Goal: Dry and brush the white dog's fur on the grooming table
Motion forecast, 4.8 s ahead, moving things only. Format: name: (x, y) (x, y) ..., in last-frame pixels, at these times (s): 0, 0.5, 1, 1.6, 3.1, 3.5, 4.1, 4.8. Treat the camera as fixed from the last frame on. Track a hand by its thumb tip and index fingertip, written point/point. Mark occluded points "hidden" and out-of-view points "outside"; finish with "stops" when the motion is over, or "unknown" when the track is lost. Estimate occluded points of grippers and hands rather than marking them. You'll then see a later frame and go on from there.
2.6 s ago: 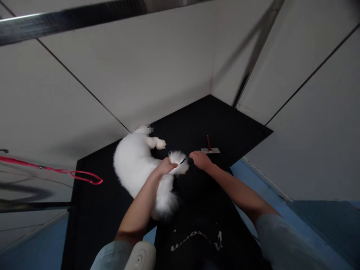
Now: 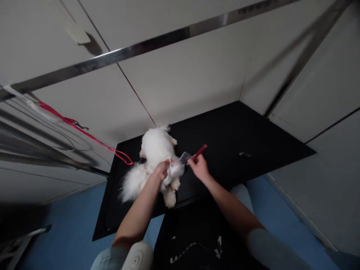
red-handled slicker brush: (191, 157) (188, 154) (176, 161) (182, 157) (167, 163) (188, 187) (151, 192) (151, 198)
left hand: (173, 158)/(172, 162) (169, 158)/(174, 158) (160, 152)/(164, 153) (137, 171)/(139, 168) (145, 170)/(145, 169) (156, 178)/(152, 172) (144, 170)/(145, 169) (144, 167)/(145, 167)
right hand: (189, 160)/(192, 158) (185, 157)/(188, 157) (178, 159)/(180, 158) (177, 160)/(178, 162) (167, 163)/(171, 165) (187, 181)/(191, 185) (153, 206)/(158, 202) (148, 208)/(151, 210)

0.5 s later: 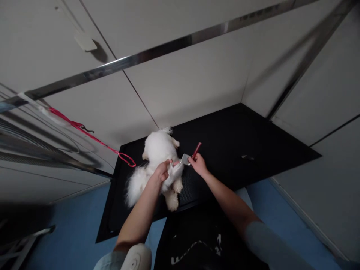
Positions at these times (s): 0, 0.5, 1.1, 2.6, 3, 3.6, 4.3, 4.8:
red-handled slicker brush: (190, 157) (178, 165) (184, 161) (169, 166) (190, 191) (153, 196) (153, 201) (154, 201)
left hand: (171, 161)/(177, 161) (162, 156)/(167, 156) (140, 174)/(142, 171) (148, 173)/(148, 172) (159, 181)/(154, 176) (147, 173)/(147, 172) (146, 170)/(148, 170) unknown
right hand: (187, 161)/(190, 160) (180, 162)/(183, 161) (179, 163)/(180, 165) (170, 166)/(173, 168) (189, 185)/(193, 189) (156, 210)/(160, 205) (150, 211)/(153, 213) (150, 204)/(153, 206)

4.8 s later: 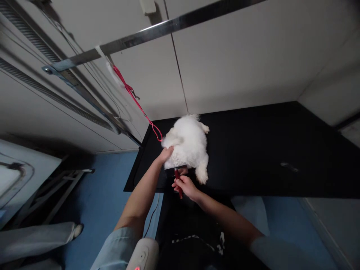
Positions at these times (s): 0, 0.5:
red-handled slicker brush: (177, 175) (179, 168)

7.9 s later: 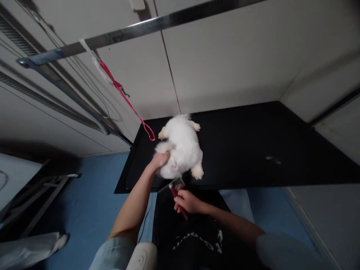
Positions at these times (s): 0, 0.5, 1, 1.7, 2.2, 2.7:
red-handled slicker brush: (174, 192) (178, 176) (181, 182) (181, 204) (173, 211) (176, 182)
left hand: (169, 149)/(169, 155) (172, 156)/(168, 160) (164, 160)/(164, 164) (166, 164)/(169, 164) (167, 164)/(168, 169) (170, 166)/(171, 169)
right hand: (174, 194)/(176, 197) (181, 188)/(181, 193) (182, 189)/(184, 192) (181, 209)/(183, 211) (173, 210)/(176, 213) (175, 197)/(176, 200)

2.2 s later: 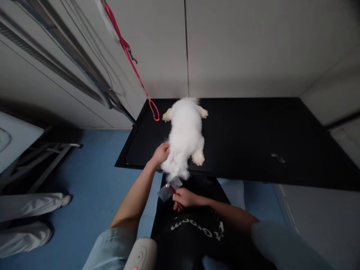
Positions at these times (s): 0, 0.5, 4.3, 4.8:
red-handled slicker brush: (172, 191) (177, 166) (200, 144) (201, 162)
left hand: (169, 147)/(170, 152) (172, 150)/(173, 152) (193, 170)/(190, 164) (195, 168)/(192, 162)
right hand: (172, 190)/(174, 193) (175, 179)/(175, 181) (204, 140)/(206, 142) (208, 159)/(211, 160)

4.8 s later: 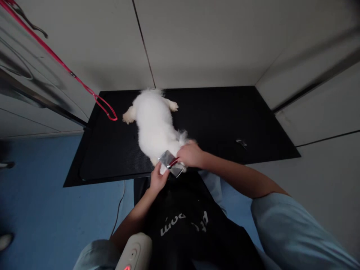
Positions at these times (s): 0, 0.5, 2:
red-handled slicker brush: (173, 163) (194, 157) (187, 174)
left hand: (169, 168)/(166, 162) (166, 168)/(167, 166) (184, 150)/(177, 149)
right hand: (179, 158)/(183, 158) (196, 158)/(198, 159) (189, 181)/(189, 185)

